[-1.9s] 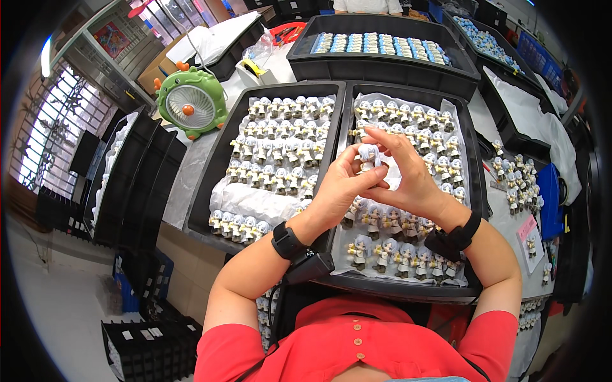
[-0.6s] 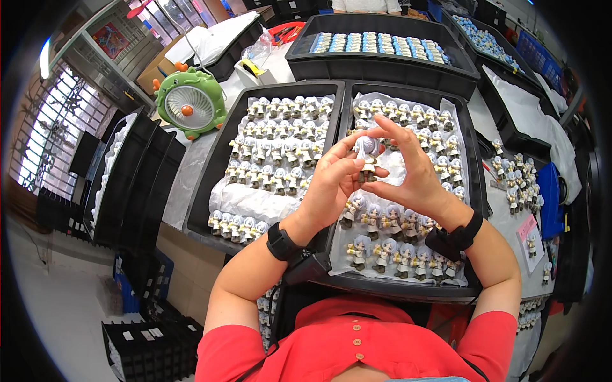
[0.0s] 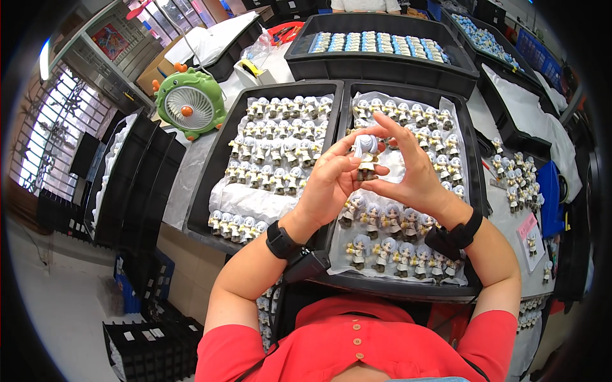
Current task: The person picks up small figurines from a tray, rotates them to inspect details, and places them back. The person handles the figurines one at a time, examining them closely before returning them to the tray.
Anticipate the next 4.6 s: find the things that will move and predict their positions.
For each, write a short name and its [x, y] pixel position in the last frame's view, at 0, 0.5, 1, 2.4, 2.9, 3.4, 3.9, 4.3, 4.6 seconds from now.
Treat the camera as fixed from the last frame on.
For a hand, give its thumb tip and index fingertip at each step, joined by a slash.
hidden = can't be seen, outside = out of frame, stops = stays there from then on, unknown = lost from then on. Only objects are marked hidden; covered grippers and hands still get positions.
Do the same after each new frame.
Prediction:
white-haired figurine: [366, 157] [366, 157] [365, 157] [273, 144] [288, 203] [287, 212] stops
white-haired figurine: [351, 208] [351, 208] [351, 208] [351, 208] [351, 208] [351, 208] [356, 200] [362, 181] [364, 178]
left hand: [356, 158]/[369, 129] [355, 160]/[372, 132] [356, 160]/[372, 133] [276, 143]/[281, 116] [291, 214]/[292, 190] [284, 202]/[287, 181] [354, 163]/[358, 147] [352, 169]/[364, 160] [349, 167]/[361, 157]
right hand: [369, 186]/[377, 113] [368, 185]/[376, 116] [369, 185]/[377, 115] [379, 161]/[380, 110] [382, 155]/[378, 123] [358, 207]/[352, 182] [367, 201]/[359, 182] [371, 185]/[365, 162] [375, 180]/[367, 159]

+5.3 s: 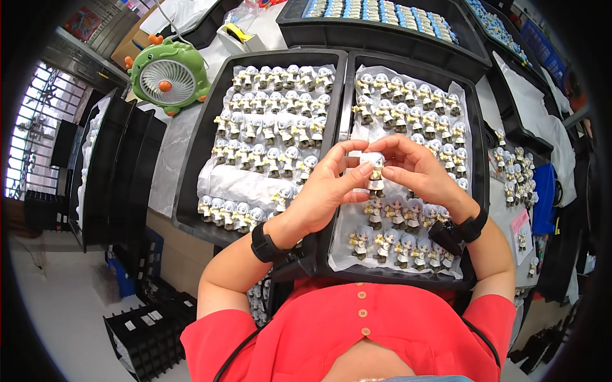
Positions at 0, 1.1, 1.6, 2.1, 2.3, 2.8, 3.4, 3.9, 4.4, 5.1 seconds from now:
white-haired figurine: [375, 173] [354, 174] [352, 174] [355, 169] [357, 165] [304, 157] [255, 185] [267, 190] stops
left hand: [369, 163]/[366, 147] [334, 139]/[371, 155] [334, 138]/[373, 150] [332, 135]/[376, 146] [335, 137]/[374, 144] [336, 146]/[338, 110] [270, 190]/[272, 170] [280, 198]/[283, 175] [281, 198]/[281, 174] [280, 184]/[277, 166]
right hand: [386, 169]/[373, 149] [375, 196]/[372, 140] [373, 195]/[372, 139] [373, 197]/[369, 137] [370, 199]/[366, 138] [380, 192]/[375, 135] [327, 207]/[315, 191] [298, 204]/[303, 179] [304, 196]/[299, 178] [317, 192]/[303, 181]

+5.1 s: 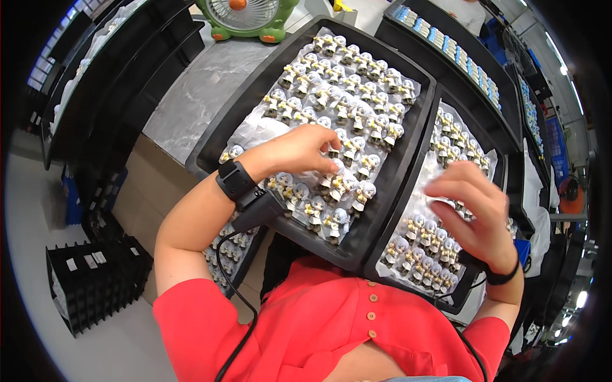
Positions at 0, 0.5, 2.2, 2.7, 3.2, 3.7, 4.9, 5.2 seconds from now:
white-haired figurine: [413, 227] [413, 227] [446, 193] [437, 190] [437, 194] [434, 189] [431, 177] [436, 181]
left hand: [334, 169]/[334, 148] [340, 123]/[344, 111] [449, 200]/[448, 164] [448, 194]/[438, 161] [448, 182]/[446, 174] [441, 168]/[447, 169] [433, 153]/[442, 160] [447, 178]/[446, 160]
right hand: [435, 205]/[433, 192] [513, 353]/[521, 362] [438, 220]/[466, 162] [434, 216]/[463, 157] [430, 215]/[466, 167] [428, 217]/[461, 158] [430, 205]/[453, 175] [431, 204]/[459, 176]

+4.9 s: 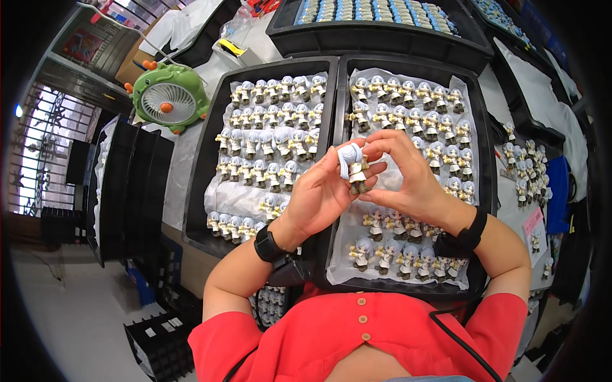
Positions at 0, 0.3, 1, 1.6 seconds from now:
white-haired figurine: [353, 167] [356, 169] [333, 151] [253, 193]
left hand: [332, 145]/[364, 139] [350, 165]/[363, 139] [335, 152]/[334, 125] [258, 205]/[255, 186]
right hand: [368, 195]/[371, 153] [367, 194]/[368, 153] [378, 171]/[375, 117] [381, 158]/[371, 131]

